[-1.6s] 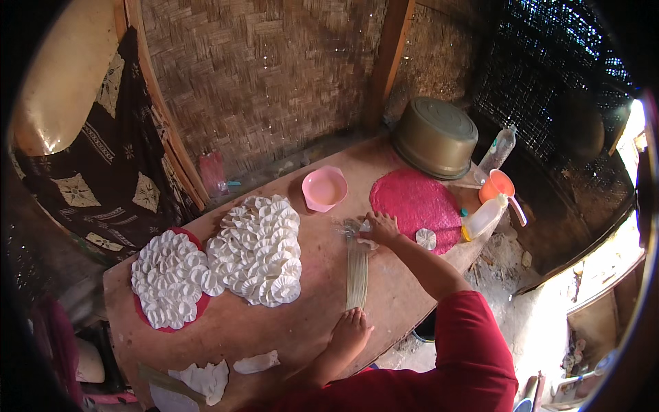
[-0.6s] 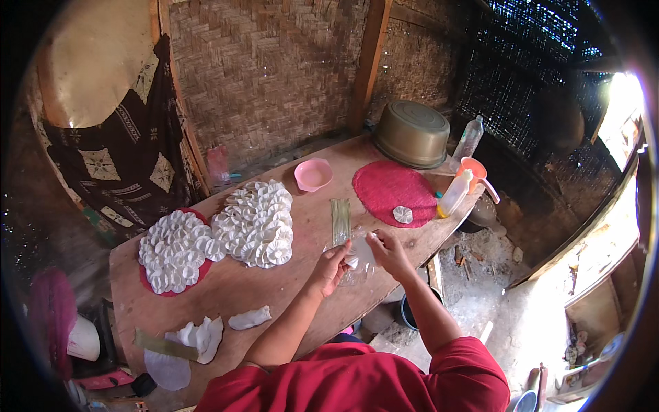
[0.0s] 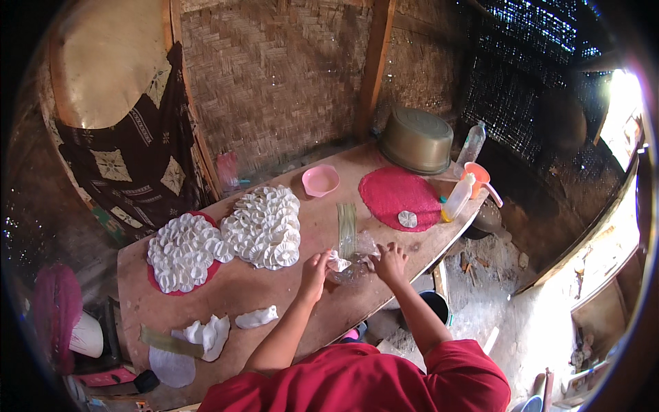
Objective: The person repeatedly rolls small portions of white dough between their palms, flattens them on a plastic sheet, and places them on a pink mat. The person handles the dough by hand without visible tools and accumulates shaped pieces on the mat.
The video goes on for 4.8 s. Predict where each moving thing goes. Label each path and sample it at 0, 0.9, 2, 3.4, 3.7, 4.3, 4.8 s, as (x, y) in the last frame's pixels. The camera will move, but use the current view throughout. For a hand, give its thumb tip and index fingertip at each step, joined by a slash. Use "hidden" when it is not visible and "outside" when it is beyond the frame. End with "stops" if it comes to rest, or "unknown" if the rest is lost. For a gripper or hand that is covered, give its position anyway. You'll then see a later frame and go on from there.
clear plastic sheet: (355, 266) (342, 256) stops
small white dough lump: (338, 263) hidden (368, 260) stops
ridged white dough disc: (408, 218) (408, 218) (408, 218) hidden (318, 273) (297, 279) (263, 265)
left hand: (329, 252)/(333, 253) (341, 258)/(338, 249) (341, 265)/(351, 261) (314, 251)/(322, 253) (301, 264)/(310, 263) (298, 287)/(265, 264) (265, 283)/(232, 273)
right hand: (371, 256)/(380, 247) (346, 256)/(341, 247) (370, 256)/(359, 253) (362, 266)/(341, 258) (340, 282)/(323, 271) (303, 283)/(303, 254) (271, 267)/(260, 239)

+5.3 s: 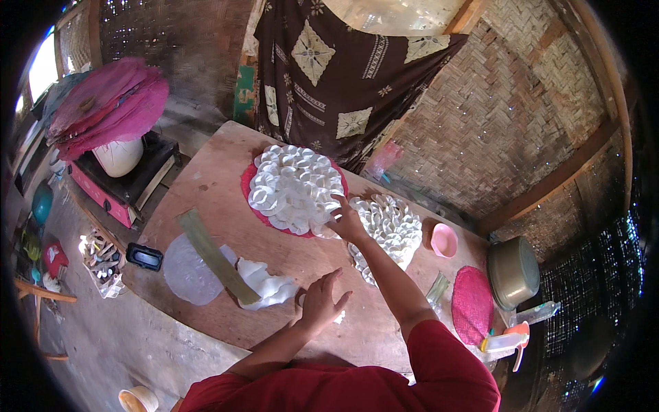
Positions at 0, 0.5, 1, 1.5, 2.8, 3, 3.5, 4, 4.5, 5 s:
clear plastic sheet: (432, 304) (432, 304) (432, 304) (432, 304) (432, 304) (432, 304) (432, 304) (411, 317) (438, 324) (424, 314)
small white dough lump: (430, 334) (430, 333) (430, 333) (454, 322) (479, 381) (473, 372) (419, 337) (388, 315) (397, 315) (413, 317)
left hand: (349, 294)/(338, 271) (348, 294)/(342, 275) (395, 354)/(409, 330) (443, 313)/(434, 276) (442, 337)/(450, 302) (435, 328)/(447, 311) (386, 366)/(419, 355) (384, 287)/(395, 289) (389, 288)/(409, 293) (396, 302)/(404, 305)
right hand: (328, 224)/(333, 196) (410, 246)/(421, 232) (425, 335)/(435, 330) (436, 321)/(441, 311) (442, 375)/(460, 326) (452, 356)/(463, 314) outside/(406, 372) (422, 325)/(439, 328) (436, 316)/(432, 303) (417, 318)/(421, 307)

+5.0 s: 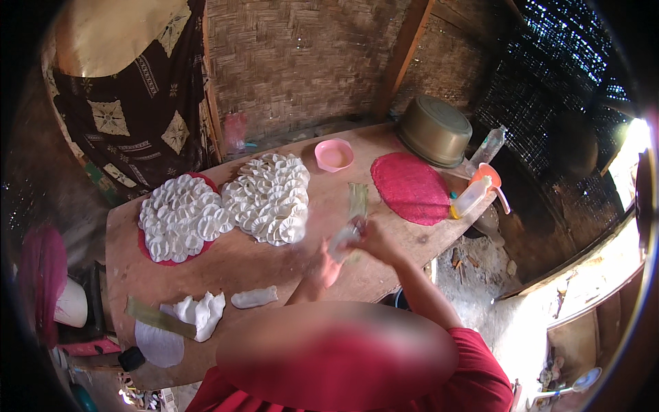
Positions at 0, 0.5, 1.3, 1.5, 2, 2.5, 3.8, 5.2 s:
clear plastic sheet: (347, 237) (344, 237) (356, 196) (357, 194) (346, 231) (360, 210) (346, 284) (345, 279)
small white dough lump: (339, 247) (359, 236) (364, 196) (363, 198) (361, 229) (361, 195) (353, 245) (368, 244)
left hand: (327, 241)/(340, 236) (365, 279)/(355, 260) (363, 283)/(355, 264) (361, 281)/(355, 262) (360, 283)/(356, 265) (359, 283)/(354, 266) (358, 252)/(358, 247) (330, 223)/(354, 238)
right hand: (343, 245)/(344, 231) (351, 246)/(367, 225) (356, 200)/(371, 184) (354, 197)/(366, 182) (352, 232)/(362, 213) (355, 197)/(364, 183) (374, 232)/(370, 244) (378, 231)/(373, 230)

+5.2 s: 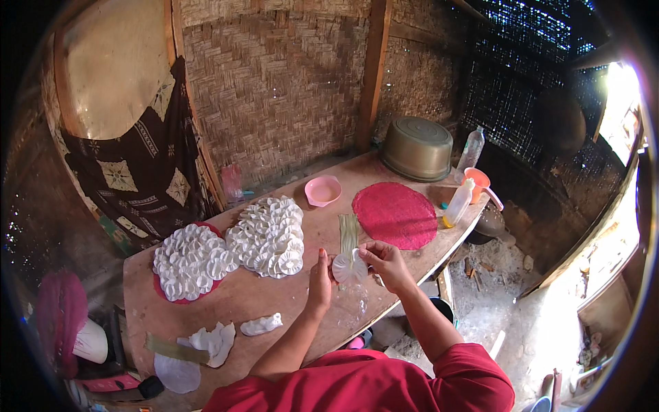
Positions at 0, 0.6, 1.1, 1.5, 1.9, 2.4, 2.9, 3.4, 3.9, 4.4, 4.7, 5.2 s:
small white dough lump: (362, 266) (373, 271) (379, 275) (379, 275) (380, 274) (325, 265) (338, 249) (284, 244) (292, 224) (289, 202) (282, 220) hidden
white dough log: (262, 324) (262, 324) (262, 324) (272, 324) (264, 289) (319, 273) (297, 297) (280, 296) stops
ridged white dough disc: (343, 269) (383, 249) (402, 239) (411, 234) stops
left hand: (317, 250)/(343, 261) (341, 258)/(349, 263) (291, 301)/(286, 291) (279, 336)/(269, 317) (263, 287)/(267, 279) (337, 276)/(326, 267) (314, 299)/(294, 281) (263, 214)/(274, 236) (263, 222)/(285, 213) (292, 223)/(303, 207) (244, 217)/(269, 207) (322, 219)/(312, 179)
right hand: (362, 251)/(358, 251) (354, 263)/(356, 252) (411, 220)/(415, 228) (421, 220)/(425, 231) (379, 270)/(384, 257) (324, 264)/(327, 251) (350, 236)/(334, 247) (318, 212)/(323, 206) (313, 201)/(320, 191) (297, 222)/(285, 199) (301, 278)/(292, 248) (319, 258)/(320, 164)

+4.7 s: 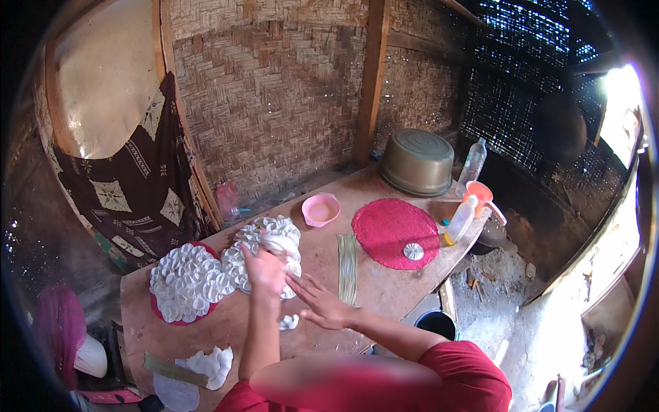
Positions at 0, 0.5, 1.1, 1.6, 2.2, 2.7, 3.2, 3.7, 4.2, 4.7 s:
clear plastic sheet: (338, 324) (338, 324) (338, 324) (338, 324) (338, 324) (336, 327) (309, 273) (332, 261) (342, 281) (344, 260)
small white dough lump: (278, 244) hidden hidden hidden hidden (294, 317) (318, 302) (351, 255) (356, 280) (359, 255)
left hand: (238, 242)/(264, 231) (315, 263)/(304, 215) (299, 331)/(294, 249) (305, 310)/(330, 283) (321, 328)/(342, 331) (281, 291)/(302, 286) (302, 278)/(324, 270) (341, 292)/(347, 287) (366, 323)/(356, 309) (365, 327)/(356, 312)
right hand: (297, 307)/(288, 275) (310, 311)/(310, 207) (326, 322)/(316, 251) (328, 336)/(308, 276) (315, 392)/(277, 347) (332, 302)/(340, 292) (321, 280)/(323, 274) (342, 272)/(351, 264) (350, 296)/(365, 270) (351, 265)/(366, 243)

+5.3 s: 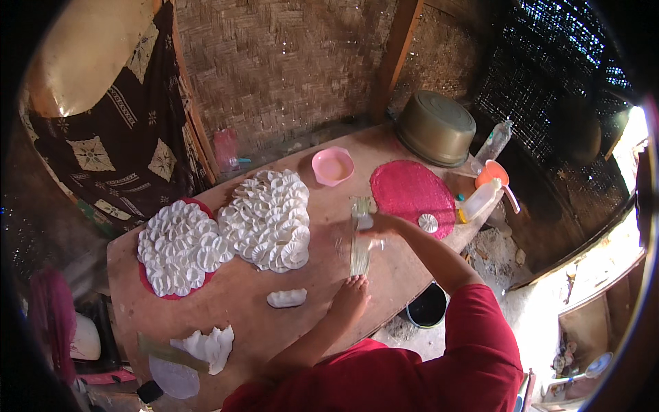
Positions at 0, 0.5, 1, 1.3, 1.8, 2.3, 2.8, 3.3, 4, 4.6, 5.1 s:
clear plastic sheet: (360, 233) (354, 234) (365, 199) (369, 237) (336, 304) (342, 358) (342, 358) (342, 358) (342, 358) (342, 358) (386, 309)
small white dough lump: (366, 221) (366, 234) (367, 197) (369, 224) (373, 231) (378, 217) (337, 336) hidden hidden (307, 304) (314, 275)
left hand: (369, 297)/(365, 281) (368, 299)/(364, 284) (367, 297)/(363, 283) (352, 271)/(344, 259) (363, 297)/(360, 273) (360, 264)/(344, 235) (313, 288)/(336, 234) (357, 356)/(355, 262) (342, 305)/(359, 279) (292, 275)/(318, 269) (300, 249)/(322, 240)
right hand: (358, 239)/(361, 220) (361, 242)/(372, 219) (358, 200)/(368, 183) (359, 233)/(365, 217) (373, 235)/(382, 232) (390, 220)/(388, 217) (309, 349)/(304, 297) (347, 401)/(332, 311) (346, 406)/(301, 352) (333, 276)/(339, 263) (360, 264)/(353, 258)

